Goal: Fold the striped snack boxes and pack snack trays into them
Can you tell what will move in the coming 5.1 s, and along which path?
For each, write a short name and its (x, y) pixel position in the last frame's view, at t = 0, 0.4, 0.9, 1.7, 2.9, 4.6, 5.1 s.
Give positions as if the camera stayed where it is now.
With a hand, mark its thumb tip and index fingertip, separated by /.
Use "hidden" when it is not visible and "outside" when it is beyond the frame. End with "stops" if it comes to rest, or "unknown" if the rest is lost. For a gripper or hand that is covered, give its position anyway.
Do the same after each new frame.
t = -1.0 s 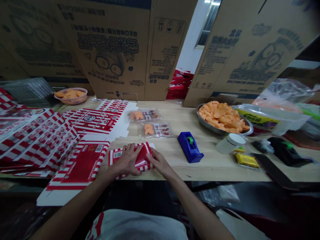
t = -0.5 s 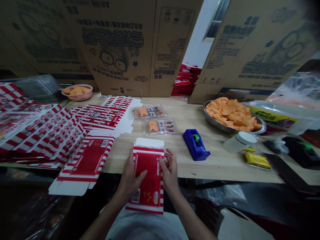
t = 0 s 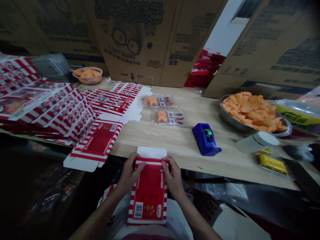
red and white striped snack box: (149, 189) (147, 190) (149, 189) (150, 191) (158, 186) (157, 159) (107, 149)
left hand: (145, 162)/(142, 160) (143, 160)/(142, 156) (143, 158)/(143, 160) (149, 162)/(147, 159) (164, 158)/(160, 154) unknown
right hand: (163, 161)/(161, 162) (161, 160)/(158, 159) (159, 160)/(161, 160) (173, 162)/(172, 157) (217, 155)/(218, 159) (169, 152)/(165, 151) (153, 132)/(149, 136)

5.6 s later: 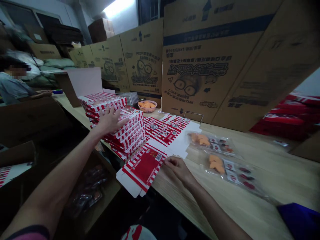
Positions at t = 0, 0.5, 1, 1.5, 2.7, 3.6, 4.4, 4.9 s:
red and white striped snack box: (144, 141) (135, 118) stops
red and white striped snack box: (145, 165) (146, 170) (167, 180) (219, 225) outside outside outside outside
right hand: (164, 161)/(164, 166) (150, 147)/(151, 148) (171, 150)/(174, 154) (210, 173)/(210, 172) (231, 230)/(229, 210) outside outside outside

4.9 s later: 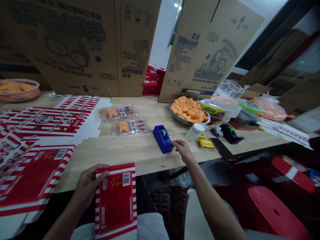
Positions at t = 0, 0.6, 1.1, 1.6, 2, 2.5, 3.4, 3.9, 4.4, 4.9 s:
red and white striped snack box: (116, 202) (95, 201) (97, 211) (97, 217) (103, 169) (108, 169) (99, 159) (99, 159) (102, 164) (118, 211)
clear wrapped snack tray: (132, 126) (132, 126) (132, 126) (132, 126) (132, 126) (133, 126) (136, 137) (130, 138) hidden hidden
left hand: (109, 172)/(108, 168) (113, 157)/(111, 158) (123, 171)/(125, 170) (120, 182)/(122, 178) (75, 163)/(67, 158) (109, 192)/(118, 154) (114, 165)/(102, 143) (114, 168)/(104, 144) (115, 162)/(98, 142) (111, 188)/(108, 173)
right hand: (172, 140)/(173, 142) (174, 149)/(175, 151) (132, 176)/(137, 177) (125, 188)/(114, 186) (119, 160)/(118, 157) (119, 121)/(119, 121) (121, 138)/(116, 140) (135, 125)/(133, 133) (125, 151)/(133, 150) (130, 174)/(131, 168)

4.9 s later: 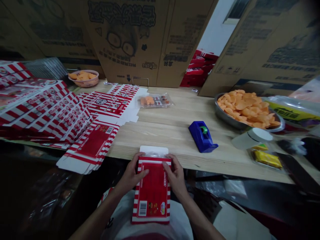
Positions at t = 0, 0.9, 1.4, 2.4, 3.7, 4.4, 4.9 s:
red and white striped snack box: (152, 188) (153, 192) (156, 190) (159, 194) (165, 197) (165, 198) (155, 154)
left hand: (148, 168)/(145, 154) (149, 164)/(149, 165) (152, 158)/(152, 162) (157, 163)/(156, 163) (167, 168)/(164, 166) (167, 175)/(165, 167) unknown
right hand: (164, 161)/(165, 156) (168, 161)/(167, 166) (163, 159)/(166, 162) (218, 140)/(218, 141) (183, 169)/(186, 173) (172, 181)/(167, 174) (171, 136)/(164, 131)

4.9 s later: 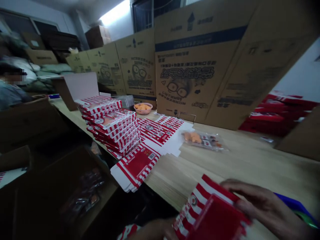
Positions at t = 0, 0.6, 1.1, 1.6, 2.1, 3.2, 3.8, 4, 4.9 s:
red and white striped snack box: (210, 215) (115, 115) stops
red and white striped snack box: (138, 163) (138, 163) (137, 166) (160, 180) (188, 221) outside outside outside outside
right hand: (237, 201)/(224, 189) (154, 154)/(154, 156) (142, 147)/(144, 147) (160, 153)/(164, 158) (210, 226)/(198, 205) (216, 231)/(215, 223) (210, 232)/(205, 227) (211, 231)/(210, 227) outside

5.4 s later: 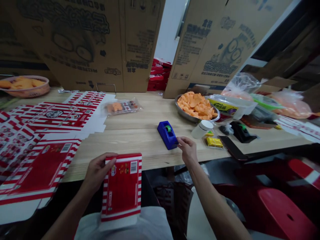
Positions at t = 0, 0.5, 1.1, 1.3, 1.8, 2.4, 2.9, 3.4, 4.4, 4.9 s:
red and white striped snack box: (122, 188) (105, 191) (101, 199) (100, 196) (109, 161) (104, 156) (102, 154) (104, 154) (118, 195) (115, 208)
clear wrapped snack tray: (122, 107) (122, 107) (122, 107) (122, 107) (122, 107) (130, 114) (140, 132) (135, 136) hidden hidden
left hand: (118, 160)/(118, 157) (125, 151)/(123, 152) (122, 165)/(124, 165) (112, 157)/(113, 157) (102, 168)/(100, 150) (117, 167)/(111, 142) (117, 157)/(106, 138) (119, 166)/(111, 139) (111, 178)/(107, 162) (106, 171)/(98, 179)

